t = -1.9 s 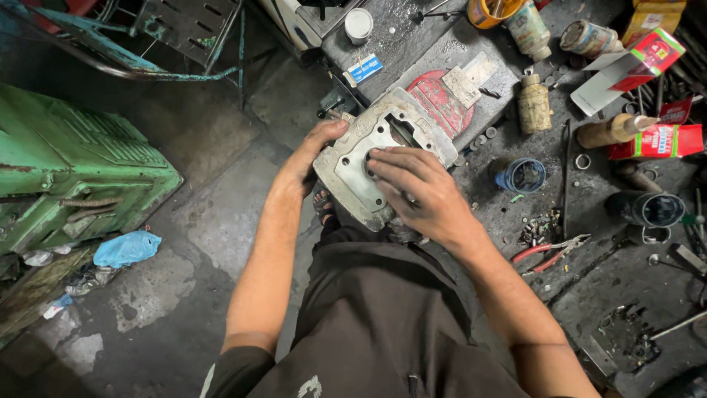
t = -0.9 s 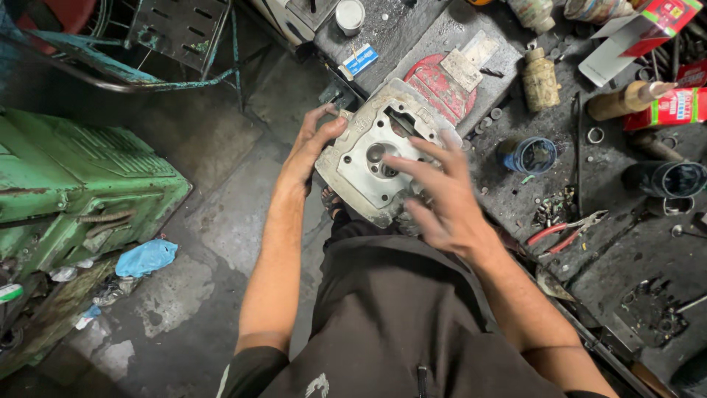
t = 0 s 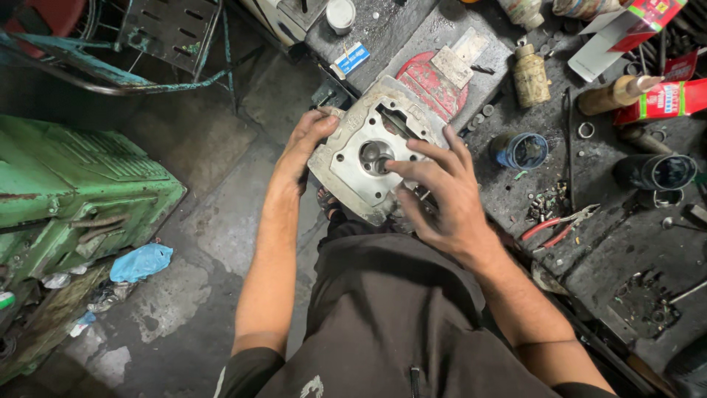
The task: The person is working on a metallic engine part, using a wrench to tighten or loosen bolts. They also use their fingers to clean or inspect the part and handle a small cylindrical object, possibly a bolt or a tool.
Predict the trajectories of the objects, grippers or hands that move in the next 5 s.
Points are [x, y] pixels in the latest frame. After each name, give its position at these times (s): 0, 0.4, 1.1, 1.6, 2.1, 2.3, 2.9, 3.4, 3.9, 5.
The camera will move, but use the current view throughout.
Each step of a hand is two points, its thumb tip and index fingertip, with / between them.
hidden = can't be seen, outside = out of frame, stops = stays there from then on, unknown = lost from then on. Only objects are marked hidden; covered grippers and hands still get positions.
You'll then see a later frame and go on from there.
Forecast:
left hand: [331, 121]/[336, 114] [331, 121]/[339, 122] [331, 120]/[340, 120] [330, 120]/[341, 120] [334, 120]/[345, 121] [335, 119]/[345, 119] [336, 120]/[347, 119] [336, 119]/[345, 119] [334, 117]/[351, 119] [333, 120]/[342, 119]
right hand: [390, 193]/[383, 165] [382, 206]/[372, 161] [373, 232]/[365, 169] [377, 181]/[366, 153] [387, 186]/[386, 152] [391, 195]/[388, 153] [396, 191]/[396, 155] [391, 198]/[373, 153] [376, 165]/[369, 128] [395, 202]/[386, 153]

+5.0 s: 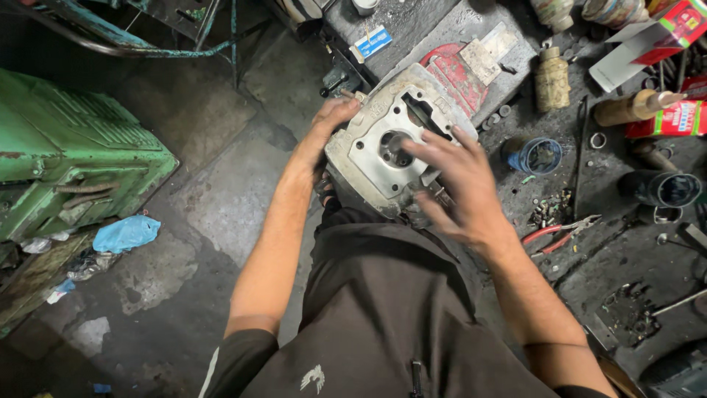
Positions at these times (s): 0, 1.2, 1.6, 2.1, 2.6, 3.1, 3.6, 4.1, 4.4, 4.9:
steel engine valve: [402, 157] hidden hidden hidden hidden hidden hidden [529, 220] [447, 195] [404, 195]
left hand: [351, 105]/[357, 105] [351, 101]/[355, 97] [351, 99]/[348, 91] [350, 97]/[362, 97] [309, 110]/[327, 106] [335, 227]/[334, 232] [457, 235]/[448, 242] [514, 221]/[513, 218] [431, 197]/[443, 195] [377, 182]/[388, 183]
right hand: [409, 197]/[407, 145] [405, 202]/[420, 135] [389, 193]/[408, 136] [378, 147]/[391, 90] unknown

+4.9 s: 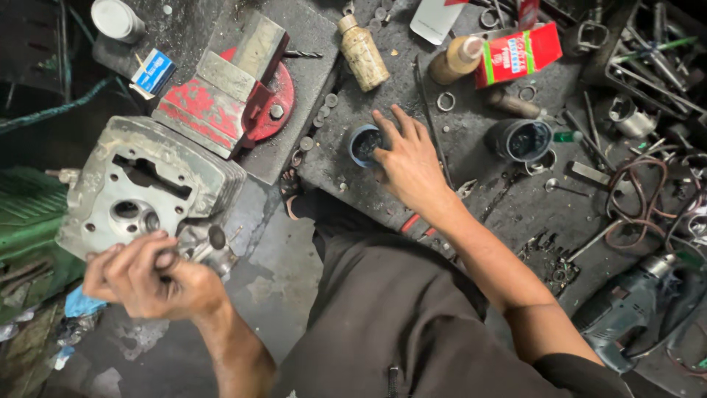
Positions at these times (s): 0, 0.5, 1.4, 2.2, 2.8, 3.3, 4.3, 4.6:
steel engine valve: [203, 245] [189, 285] [195, 263] [192, 256] [196, 251] [205, 254] [197, 205] [196, 205]
left hand: [155, 247]/[170, 243] [146, 278]/[154, 270] [152, 251]/[167, 257] [150, 244]/[167, 251] [155, 241]/[172, 248] [163, 255]/[174, 250] [158, 226]/[170, 217] [161, 232]/[170, 219]
right hand: [384, 180]/[382, 159] [378, 191]/[370, 162] [398, 194]/[384, 166] [387, 194]/[382, 167] [388, 197]/[381, 174] [382, 195]/[371, 171] [383, 182]/[373, 141] [388, 177]/[387, 153]

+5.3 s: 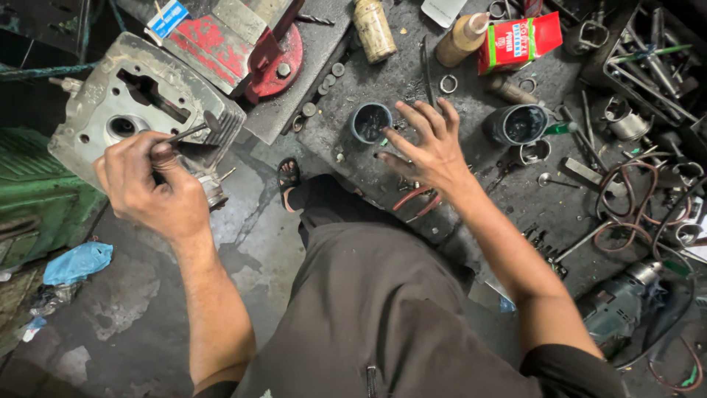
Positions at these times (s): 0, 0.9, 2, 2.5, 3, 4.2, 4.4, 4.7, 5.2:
steel engine valve: [192, 130] [193, 128] [190, 191] [190, 196] [192, 197] [198, 164] [194, 153] [239, 162] [192, 192]
left hand: [162, 152]/[169, 144] [163, 145]/[167, 144] [143, 178]/[155, 182] [145, 178]/[162, 193] [149, 178]/[160, 192] [158, 154]/[184, 147] [135, 126]/[168, 122] [218, 147]/[228, 140] [200, 185]/[185, 177]
right hand: [385, 155]/[386, 133] [368, 158]/[381, 104] [384, 174]/[381, 143] [390, 180]/[383, 158] [389, 174]/[382, 140] [445, 151]/[374, 127] [416, 154]/[340, 124] [364, 158]/[281, 119] [317, 200]/[280, 131]

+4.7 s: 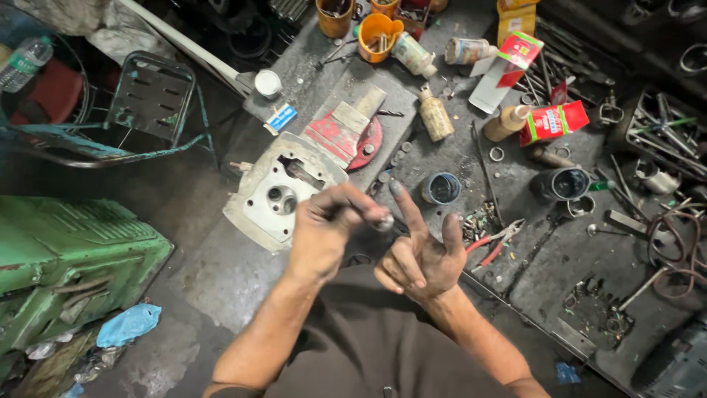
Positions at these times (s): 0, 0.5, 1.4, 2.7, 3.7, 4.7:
steel engine valve: [373, 219] [358, 239] [376, 212] [394, 232] [404, 235] [406, 241]
left hand: [362, 208]/[364, 203] [362, 234]/[356, 228] [376, 228]/[352, 226] [395, 240]/[370, 231] [404, 241]/[381, 240] [404, 249]/[382, 251]
right hand: [460, 214]/[397, 188] [425, 246]/[385, 196] [382, 245]/[383, 201] [400, 269]/[431, 201] [478, 243]/[433, 223] [463, 270]/[429, 223]

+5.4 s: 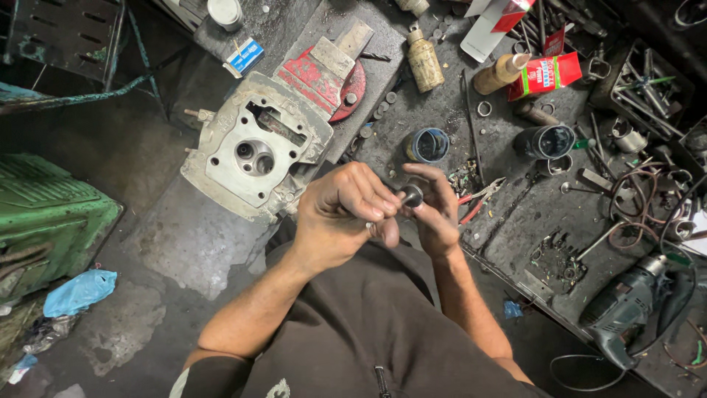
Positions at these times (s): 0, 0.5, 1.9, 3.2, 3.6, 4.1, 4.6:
steel engine valve: [401, 202] [408, 210] [390, 185] [412, 200] [420, 192] [410, 213] [351, 193]
left hand: [395, 216]/[369, 219] [398, 237]/[371, 231] [390, 210]/[350, 200] [405, 203]/[382, 210] [420, 201]/[393, 206] [415, 218]/[385, 228] [356, 234]/[357, 238]
right hand: [417, 209]/[408, 171] [436, 228]/[420, 182] [406, 198]/[408, 174] [437, 259]/[432, 174] [417, 224]/[420, 183] [427, 262]/[420, 181] [369, 209]/[380, 180]

